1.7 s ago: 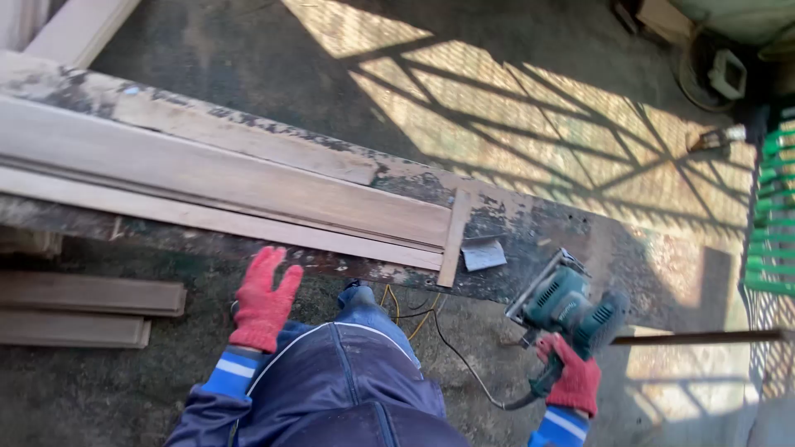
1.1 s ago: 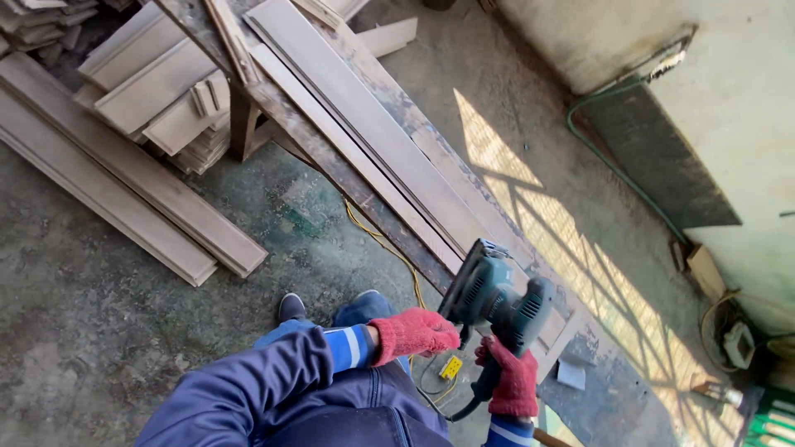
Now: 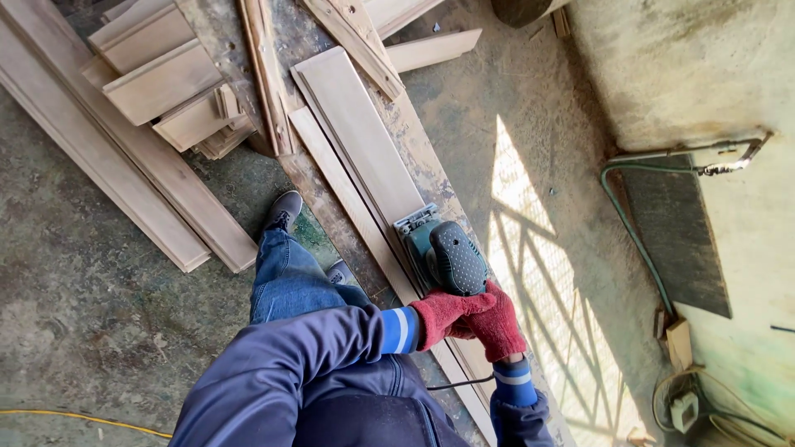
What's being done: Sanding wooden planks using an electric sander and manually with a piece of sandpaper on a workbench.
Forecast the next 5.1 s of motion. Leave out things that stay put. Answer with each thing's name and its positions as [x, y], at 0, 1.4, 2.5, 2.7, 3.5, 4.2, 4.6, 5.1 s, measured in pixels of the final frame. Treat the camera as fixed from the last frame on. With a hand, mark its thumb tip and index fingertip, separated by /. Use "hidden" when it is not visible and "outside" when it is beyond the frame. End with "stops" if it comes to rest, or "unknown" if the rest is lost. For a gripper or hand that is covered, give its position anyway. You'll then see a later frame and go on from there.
teal electric sander: [445, 256] [346, 95] [371, 149] [394, 183] [484, 306] [461, 289] [407, 215] [355, 124]
left hand: [491, 294]/[480, 302] [392, 116]/[386, 135] [415, 182]/[406, 197] [435, 221]/[423, 233] [521, 361]/[511, 369] [497, 346]/[490, 351] [447, 256]/[436, 257] [397, 151]/[389, 170]
right hand: [461, 299]/[469, 293] [372, 139]/[382, 139] [387, 193]/[401, 191] [404, 227]/[417, 227] [490, 356]/[497, 347] [470, 336]/[474, 332] [419, 256]/[427, 253] [373, 170]/[386, 160]

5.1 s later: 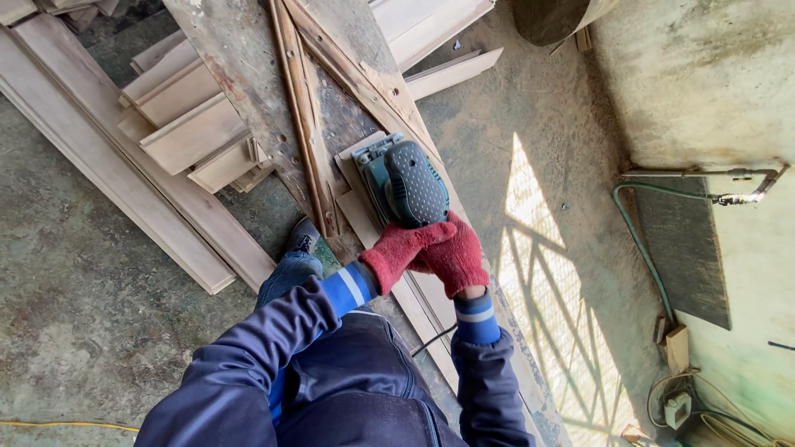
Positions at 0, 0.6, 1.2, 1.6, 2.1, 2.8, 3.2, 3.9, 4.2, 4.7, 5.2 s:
teal electric sander: [405, 184] [392, 160] [448, 268] [489, 339] [521, 403] [499, 359] [455, 295] [392, 188] [373, 161] [414, 224] [471, 321]
left hand: [453, 223]/[435, 227] [444, 201]/[428, 207] [496, 321]/[478, 311] [525, 386]/[505, 374] outside [525, 385]/[510, 397] [495, 332]/[476, 330] [437, 229]/[423, 223] [425, 199]/[414, 201] [471, 275]/[448, 266] [521, 371]/[493, 352]
right hand: [423, 232]/[432, 216] [404, 213]/[422, 193] [457, 314]/[467, 305] [503, 385]/[504, 379] [518, 445]/[528, 442] [514, 409]/[516, 405] [468, 341]/[476, 332] [412, 235]/[422, 219] [401, 197]/[402, 186] [432, 269]/[439, 256] [482, 362]/[488, 342]

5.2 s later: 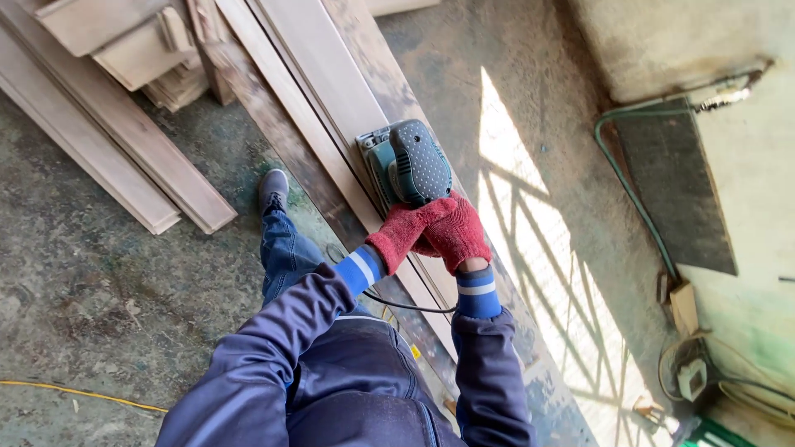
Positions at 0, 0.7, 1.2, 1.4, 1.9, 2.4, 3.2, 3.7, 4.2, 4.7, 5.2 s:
teal electric sander: [409, 165] [492, 313] [476, 289] [454, 259] [404, 209] [438, 256] [477, 319] [442, 293] [473, 335] [512, 369] [485, 333]
left hand: [463, 200]/[441, 208] [534, 383]/[505, 369] [512, 345]/[497, 342] [487, 311]/[476, 313] [456, 251]/[427, 247] [471, 299]/[452, 299] [512, 366]/[489, 378] [480, 350]/[466, 362] [507, 378]/[491, 388] [539, 412]/[523, 420] [521, 376]/[504, 385]
right hand: [424, 208]/[435, 198] [491, 363]/[498, 356] [473, 339]/[485, 329] [459, 310]/[468, 304] [412, 256]/[417, 250] [455, 301]/[450, 292] [511, 370]/[498, 346] [472, 339]/[469, 326] [515, 387]/[502, 365] [543, 426]/[539, 405] [515, 379]/[512, 368]

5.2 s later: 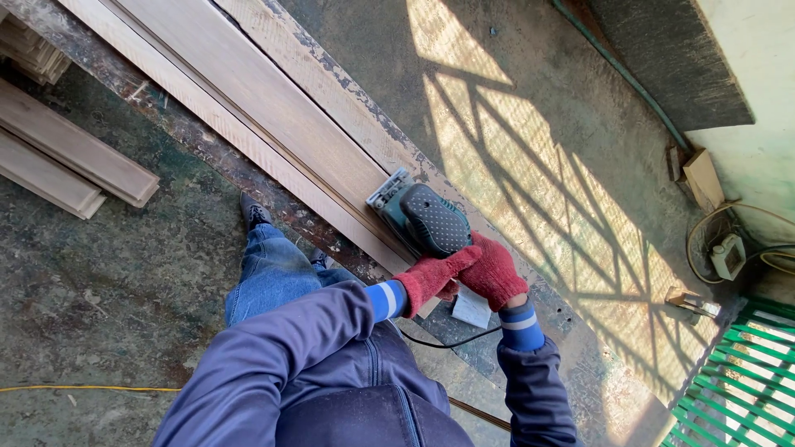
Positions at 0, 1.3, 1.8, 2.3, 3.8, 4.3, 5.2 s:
teal electric sander: [422, 219] [455, 254] [464, 253] [428, 232] [383, 164] [345, 126] outside
left hand: [473, 255]/[462, 271] [494, 297]/[495, 310] [491, 276]/[505, 301] [486, 267]/[479, 286] [420, 182]/[430, 200] [375, 116]/[396, 163] outside/[198, 23]
right hand: [455, 254]/[457, 248] [482, 296]/[486, 280] [479, 298]/[489, 281] [465, 273]/[463, 246] [400, 211]/[414, 196] [353, 186]/[385, 155] [208, 46]/[225, 31]

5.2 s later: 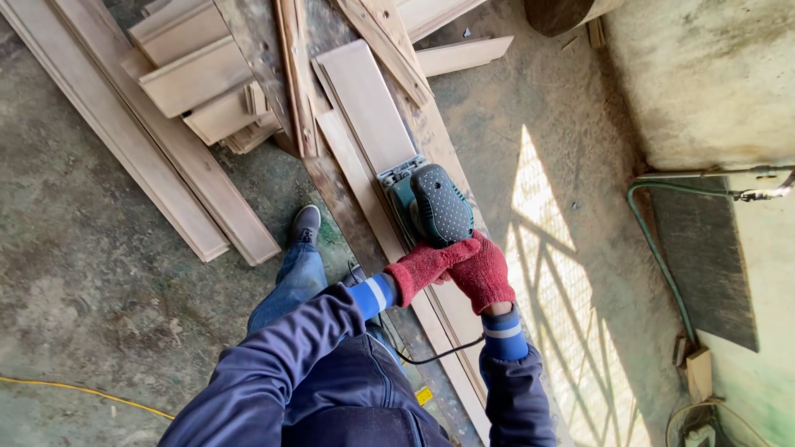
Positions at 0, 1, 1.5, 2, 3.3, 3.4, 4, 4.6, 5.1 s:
teal electric sander: [430, 205] [336, 57] [401, 164] [469, 280] [432, 182] [422, 153] [367, 48] [432, 217] [492, 337]
left hand: [470, 239]/[458, 250] [386, 84]/[377, 120] [443, 203]/[433, 226] [506, 333]/[485, 339] [468, 225]/[449, 245] [461, 190]/[440, 214] [357, 105]/[372, 103] [438, 251]/[433, 260] [528, 407]/[500, 389]
right hand: [447, 255]/[456, 240] [363, 102]/[377, 90] [416, 209]/[428, 194] [471, 335]/[482, 320] [441, 234]/[450, 223] [430, 205]/[444, 190] [374, 117]/[387, 118] [446, 264]/[439, 265] [497, 385]/[494, 360]

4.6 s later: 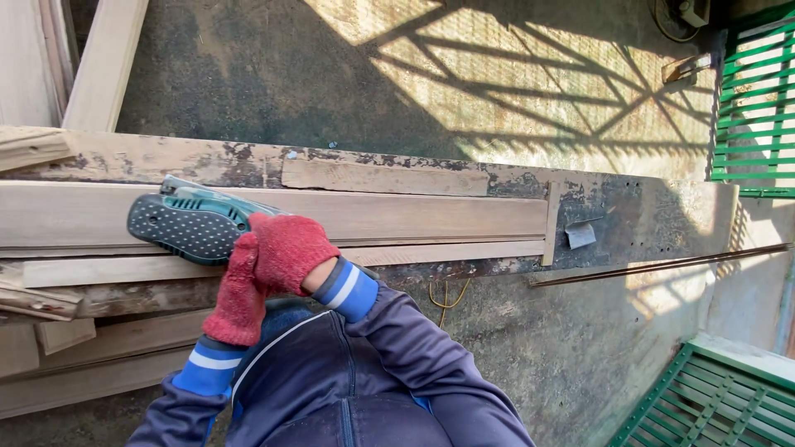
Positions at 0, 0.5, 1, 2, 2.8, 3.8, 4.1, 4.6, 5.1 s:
teal electric sander: [199, 223] [365, 227] [441, 228] [460, 246] [518, 238] [538, 247] [559, 250] [495, 247] [401, 235]
left hand: [246, 232]/[265, 233] [434, 241]/[422, 243] [501, 253]/[485, 268] [514, 258]/[505, 269] [570, 255]/[561, 272] [593, 272]/[572, 288] [613, 281]/[586, 294] [549, 265]/[533, 277] [468, 237]/[448, 245]
right hand: [248, 242]/[263, 238] [407, 250]/[400, 229] [475, 268]/[475, 242] [503, 269]/[493, 251] [566, 266]/[553, 253] [579, 278]/[567, 268] [599, 282]/[588, 279] [547, 275]/[535, 265] [446, 258]/[439, 241]

